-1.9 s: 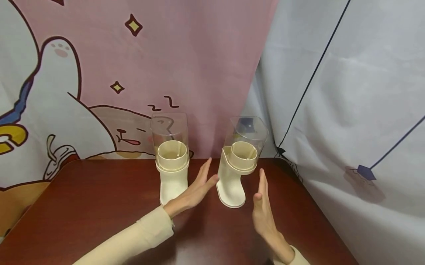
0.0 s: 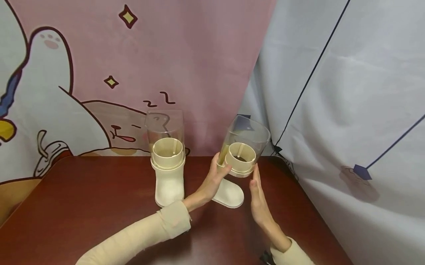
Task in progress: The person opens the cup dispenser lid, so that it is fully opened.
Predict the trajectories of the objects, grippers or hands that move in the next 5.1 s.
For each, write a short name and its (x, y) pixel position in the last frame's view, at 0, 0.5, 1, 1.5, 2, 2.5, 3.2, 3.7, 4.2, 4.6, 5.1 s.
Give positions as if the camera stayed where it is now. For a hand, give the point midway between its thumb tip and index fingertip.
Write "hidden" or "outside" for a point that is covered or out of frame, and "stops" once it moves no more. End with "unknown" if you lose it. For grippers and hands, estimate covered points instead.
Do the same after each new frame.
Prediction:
clear plastic dispenser lid: (245, 139) (240, 142) (243, 143) (245, 143) (244, 144) (244, 143) (297, 140) (293, 153) (282, 170) stops
left hand: (229, 158) (230, 171) (230, 163) (232, 166) (233, 168) (233, 167) (233, 167) (233, 166) (234, 166) (233, 167) (226, 163)
right hand: (259, 171) (253, 167) (257, 140) (258, 139) (258, 140) (260, 139) (321, 134) (313, 147) (295, 162) (291, 165) (283, 149)

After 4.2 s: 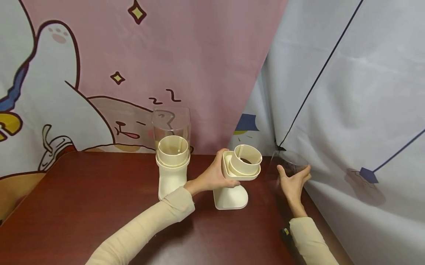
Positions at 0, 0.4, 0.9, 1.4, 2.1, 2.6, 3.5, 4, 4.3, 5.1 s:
cream cup dispenser base: (238, 176) (237, 176) (239, 176) (242, 177) (243, 176) (256, 163) stops
left hand: (239, 167) (238, 167) (232, 164) (235, 165) (242, 160) (257, 147) (161, 169) (157, 142) (153, 147) (162, 139)
right hand: (301, 164) (296, 167) (290, 150) (269, 156) (276, 161) (280, 150) (227, 155) (197, 149) (196, 147) (189, 142)

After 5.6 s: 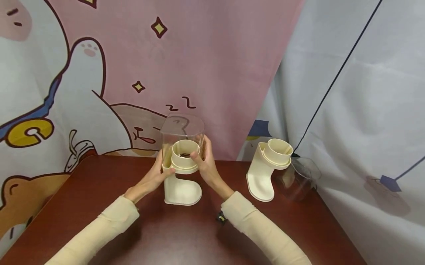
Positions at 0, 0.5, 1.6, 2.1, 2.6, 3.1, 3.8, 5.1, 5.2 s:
cream cup dispenser base: (181, 172) (182, 172) (179, 200) stops
clear plastic dispenser lid: (183, 138) (183, 139) (178, 164) (184, 158) (185, 155) (216, 143) (209, 164) stops
left hand: (178, 154) (184, 164) (175, 191) (174, 190) (175, 191) (175, 190) (175, 190) (167, 189) (166, 185)
right hand: (199, 142) (193, 141) (193, 161) (195, 152) (201, 153) (235, 133) (216, 160) (199, 167) (198, 168)

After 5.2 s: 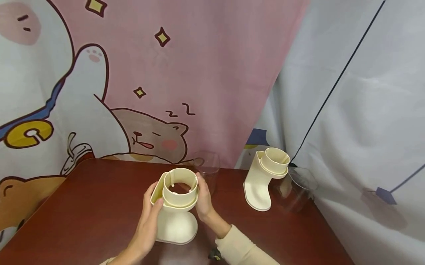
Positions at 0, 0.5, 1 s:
left hand: (163, 190) (153, 177) unknown

